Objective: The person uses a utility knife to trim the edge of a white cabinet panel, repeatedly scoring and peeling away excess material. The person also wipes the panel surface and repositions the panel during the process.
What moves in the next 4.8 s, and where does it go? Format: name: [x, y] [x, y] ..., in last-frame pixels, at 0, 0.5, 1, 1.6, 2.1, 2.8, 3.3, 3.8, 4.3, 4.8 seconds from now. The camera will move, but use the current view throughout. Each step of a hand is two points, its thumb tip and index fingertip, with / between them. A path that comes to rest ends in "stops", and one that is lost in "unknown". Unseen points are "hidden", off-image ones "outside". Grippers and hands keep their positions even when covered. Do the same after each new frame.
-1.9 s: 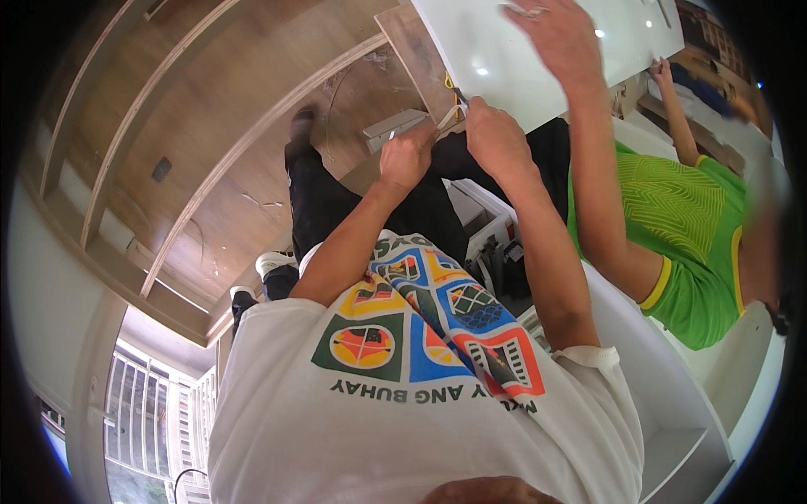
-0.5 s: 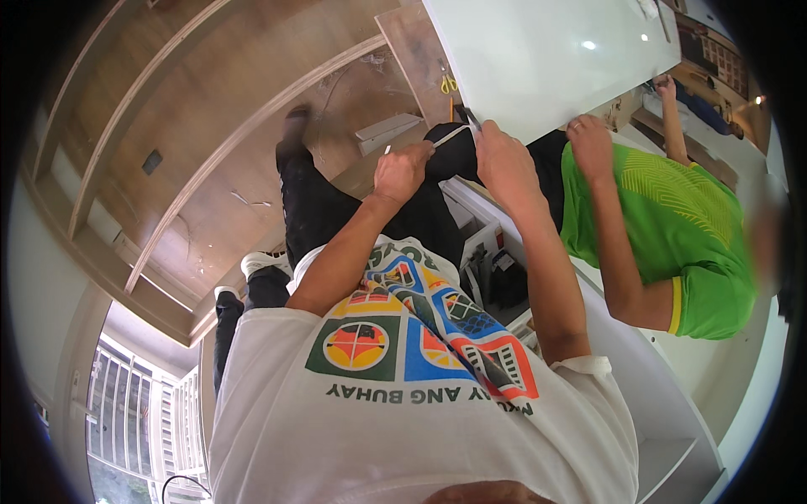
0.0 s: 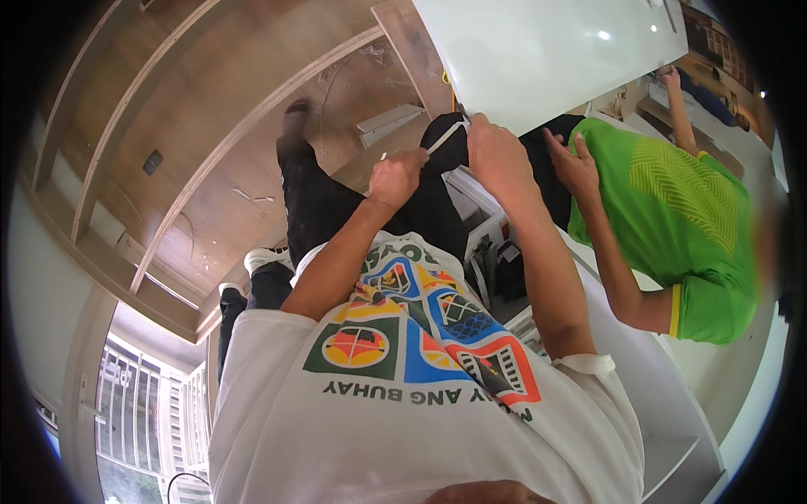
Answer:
yellow and black utility knife: [465, 117] [477, 123] [487, 137] [490, 144] [490, 152] [484, 155] [444, 184] [401, 217] [323, 123] [217, 129]
thin white edge trim strip: [441, 139] [443, 131] [448, 138] [447, 146] [445, 152] [437, 165] [403, 199] [277, 152] [149, 155] [172, 151]
left hand: [420, 163]/[423, 157] [420, 164]/[424, 161] [423, 164]/[426, 161] [421, 173]/[424, 169] [419, 177]/[421, 172] [410, 188]/[414, 185] [379, 201]/[378, 201] [257, 153]/[247, 141] [144, 185]/[138, 173] [212, 232]/[210, 222]
right hand: [471, 135]/[479, 138] [485, 150]/[491, 153] [492, 156]/[501, 160] [497, 162]/[505, 166] [500, 171]/[505, 173] [495, 178]/[500, 180] [496, 183]/[504, 188] [401, 230]/[416, 226] [315, 144]/[328, 128] [191, 147]/[198, 121]

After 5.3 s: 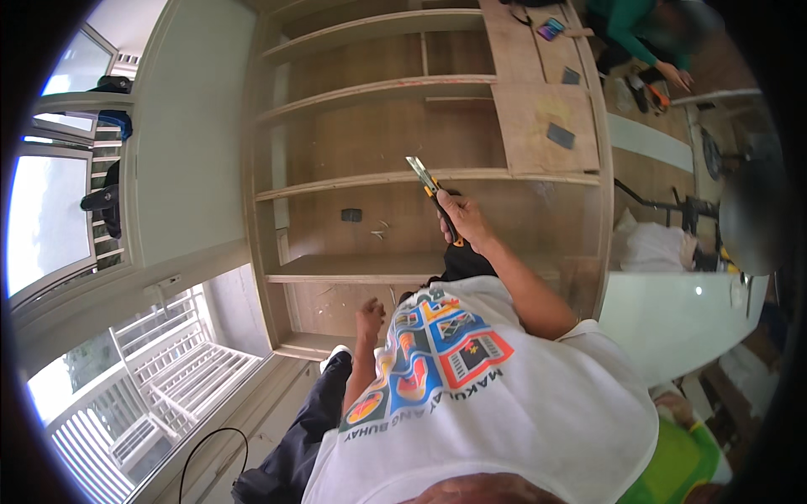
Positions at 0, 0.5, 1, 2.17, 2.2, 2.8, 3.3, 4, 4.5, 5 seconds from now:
yellow and black utility knife: [439, 199] [443, 158] [438, 145] [507, 138] [512, 143] [495, 173] [447, 216] [351, 270] [358, 264] [361, 258]
left hand: [378, 306]/[374, 299] [330, 263]/[323, 258] [337, 249]/[338, 245] [351, 133]/[352, 135] [351, 137]/[352, 139] [459, 57]/[460, 58] [435, 120]/[436, 123] [36, 220]/[33, 262] unknown
right hand: [437, 197]/[440, 223] [442, 160]/[442, 169] [431, 148]/[431, 146] [503, 151]/[500, 150] [504, 153]/[501, 153] [485, 172]/[485, 175] [435, 215]/[440, 219] [344, 262]/[340, 259] [350, 258]/[347, 259] [331, 262]/[327, 263]

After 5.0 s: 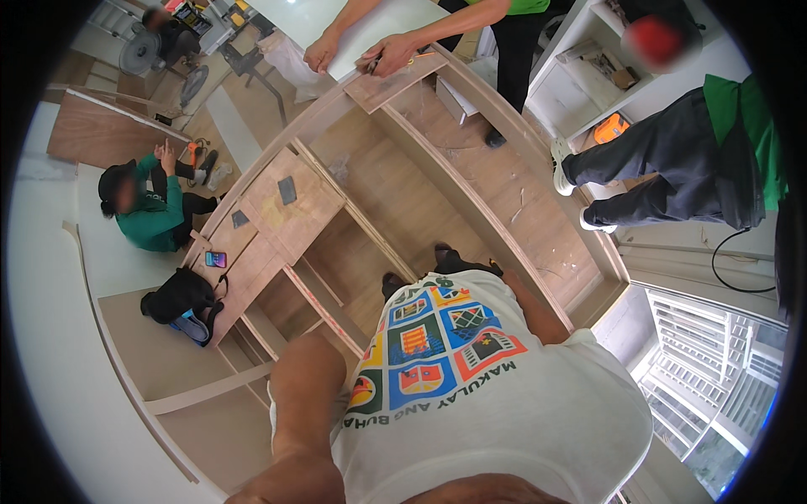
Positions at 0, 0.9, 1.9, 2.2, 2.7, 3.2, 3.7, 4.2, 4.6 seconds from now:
yellow and black utility knife: [496, 267] [501, 260] [501, 262] [502, 262] [503, 265] [508, 265] [484, 225] [414, 235] [393, 274]
left hand: outside [609, 424]/[616, 389] [396, 291]/[395, 291] [410, 255]/[410, 257] [411, 247]/[412, 250] [375, 301]/[379, 304] [421, 259]/[416, 257] [414, 237]/[425, 242] [365, 282]/[370, 292]
right hand: [515, 290]/[518, 292] [492, 272]/[495, 272] [543, 302]/[545, 303] [528, 291]/[529, 292] [532, 294]/[534, 294] [524, 284]/[526, 282] [485, 238]/[488, 230] [432, 251]/[429, 236] [613, 166]/[606, 162]

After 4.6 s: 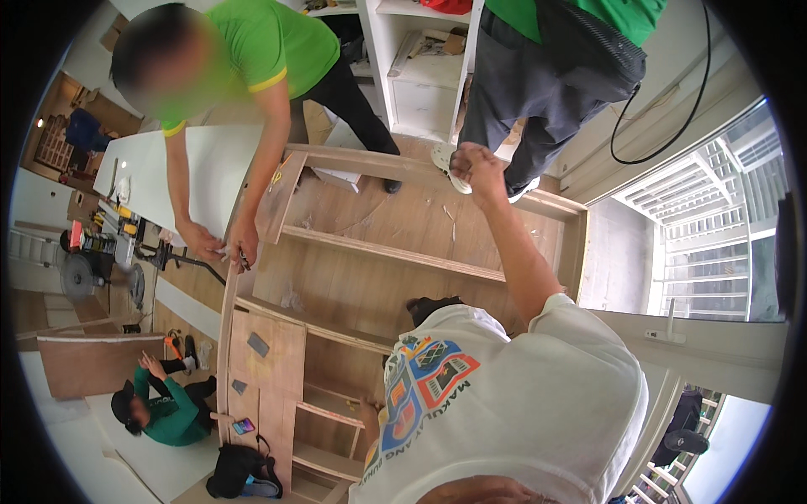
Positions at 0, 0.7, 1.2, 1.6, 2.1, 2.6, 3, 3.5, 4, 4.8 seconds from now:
yellow and black utility knife: [366, 372] [382, 416] [410, 419] [323, 437] [291, 418] [204, 406] [165, 337] [156, 306] [156, 310] [156, 341]
left hand: [359, 386]/[368, 390] [388, 409]/[395, 412] [407, 414]/[419, 414] [316, 430]/[324, 430] [285, 411]/[292, 413] [203, 396]/[208, 400] [167, 329]/[170, 332] [159, 300]/[162, 302] [157, 305]/[160, 310] [158, 337]/[161, 342]
right hand: [466, 149]/[460, 151] [407, 314]/[408, 313] [350, 348]/[351, 343] [278, 359]/[280, 353] [167, 241]/[165, 230] [169, 227]/[161, 220] [171, 228]/[163, 220] [165, 226]/[161, 217] [179, 216]/[170, 201] [187, 212]/[184, 199]

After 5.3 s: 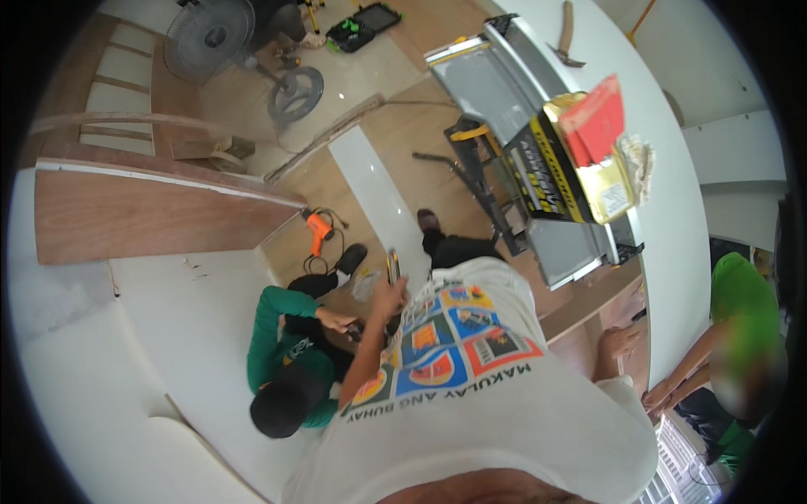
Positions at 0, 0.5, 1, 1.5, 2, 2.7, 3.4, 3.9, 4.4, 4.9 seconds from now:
yellow and black utility knife: [393, 270] [336, 193] [321, 85] [387, 33] outside outside outside outside outside outside
left hand: [404, 274]/[399, 281] [346, 199]/[341, 205] [327, 95]/[325, 82] [366, 47]/[384, 24] [345, 34]/[347, 31] outside outside outside outside outside
right hand: [613, 329]/[633, 324] [482, 263]/[484, 265] [348, 85]/[359, 92] [382, 25]/[378, 39] outside outside outside outside outside outside

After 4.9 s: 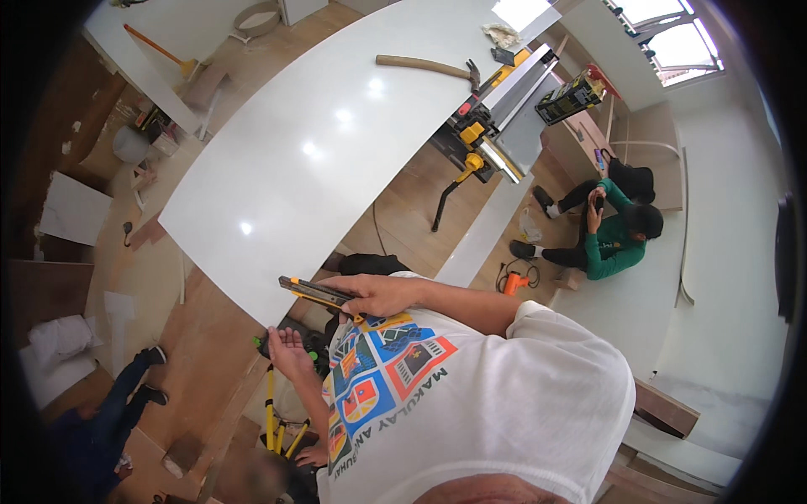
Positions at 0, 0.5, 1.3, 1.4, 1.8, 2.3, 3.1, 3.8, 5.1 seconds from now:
yellow and black utility knife: [320, 295] [319, 281] [343, 221] [315, 234] [283, 323] [279, 327] [287, 332] [295, 342] [297, 342]
left hand: [269, 329]/[275, 330] [261, 331]/[265, 331] [251, 349]/[249, 347] [256, 347]/[255, 347] [270, 348]/[272, 344] [280, 346]/[281, 336] [289, 352]/[290, 345] [298, 352]/[299, 347] [294, 358]/[294, 352]
right hand: [346, 309]/[316, 288] [344, 286]/[323, 276] [338, 235]/[323, 235] [328, 244]/[314, 242] [291, 330]/[287, 322] [289, 336]/[285, 325] [297, 338]/[284, 331] [304, 344]/[296, 340] [304, 342]/[300, 338]

